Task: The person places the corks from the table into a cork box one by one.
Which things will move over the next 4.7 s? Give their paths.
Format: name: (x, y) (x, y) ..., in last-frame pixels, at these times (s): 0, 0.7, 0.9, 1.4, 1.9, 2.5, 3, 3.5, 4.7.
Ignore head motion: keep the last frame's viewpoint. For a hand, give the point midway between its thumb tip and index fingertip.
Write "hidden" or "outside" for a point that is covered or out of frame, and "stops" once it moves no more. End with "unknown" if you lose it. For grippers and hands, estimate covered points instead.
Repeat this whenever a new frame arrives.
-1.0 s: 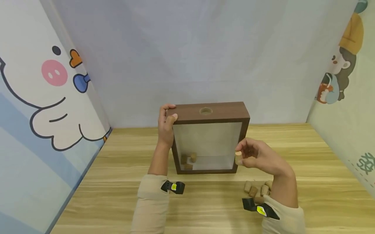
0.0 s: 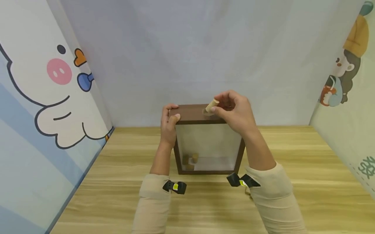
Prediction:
tan cork: (212, 105) (210, 107) (211, 108) (210, 110) (229, 162) stops
right hand: (210, 106) (208, 106) (208, 106) (208, 107) (219, 113) (252, 135) (262, 155) (269, 170) unknown

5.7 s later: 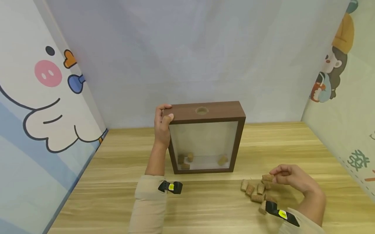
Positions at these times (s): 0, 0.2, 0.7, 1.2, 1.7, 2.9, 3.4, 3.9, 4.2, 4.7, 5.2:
tan cork: (268, 177) (265, 169) (262, 149) (253, 137) (233, 118) (202, 109) (195, 163) stops
right hand: (264, 173) (261, 162) (258, 145) (250, 133) (232, 116) (202, 104) (209, 107) (239, 132) (244, 145) (254, 162) (260, 170)

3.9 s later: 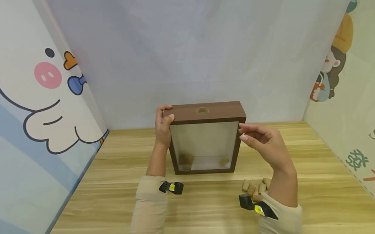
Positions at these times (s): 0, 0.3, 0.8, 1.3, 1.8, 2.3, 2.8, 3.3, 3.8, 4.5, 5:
tan cork: (267, 183) (267, 183) (267, 183) (267, 183) (267, 183) (267, 185) (268, 182) (266, 166) (247, 147) (217, 125) (205, 106)
right hand: (236, 132) (242, 145) (252, 162) (259, 169) (264, 177) (263, 180) (263, 179) (259, 163) (241, 145) (212, 124) (201, 106)

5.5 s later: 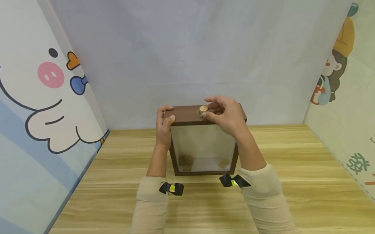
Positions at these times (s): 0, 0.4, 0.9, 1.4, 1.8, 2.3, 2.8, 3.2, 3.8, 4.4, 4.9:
tan cork: (203, 110) (204, 166) stops
tan cork: (262, 192) (262, 192) (262, 192) (262, 192) (262, 191) (262, 191) (262, 181) (260, 169) (247, 140) (219, 115) (208, 108)
right hand: (202, 109) (225, 133) (243, 159) (255, 175) (256, 185) (257, 186) (257, 175) (253, 163) (242, 137) (216, 114) (204, 107)

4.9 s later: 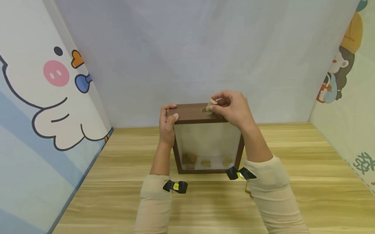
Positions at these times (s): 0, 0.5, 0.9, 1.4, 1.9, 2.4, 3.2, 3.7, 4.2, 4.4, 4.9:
tan cork: (211, 106) (193, 162) stops
tan cork: (249, 187) (249, 187) (249, 187) (249, 187) (249, 187) (249, 187) (250, 183) (243, 167) (236, 151) (233, 145) (229, 118)
right hand: (207, 104) (224, 113) (239, 141) (246, 159) (249, 170) (245, 177) (244, 176) (237, 161) (231, 146) (230, 141) (228, 118)

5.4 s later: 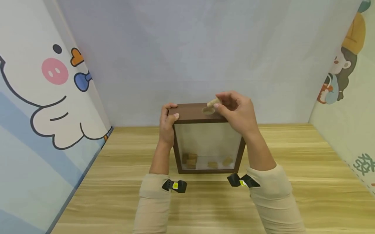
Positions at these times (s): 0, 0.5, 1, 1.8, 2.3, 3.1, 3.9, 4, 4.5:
tan cork: (213, 103) (211, 123) hidden hidden hidden hidden hidden hidden hidden
brown cork: (275, 197) (275, 197) (275, 197) (275, 197) (275, 197) (275, 197) (268, 177) (266, 171) (258, 150)
right hand: (212, 103) (210, 103) (236, 139) (260, 166) (269, 177) (269, 191) (261, 173) (258, 166) (252, 148)

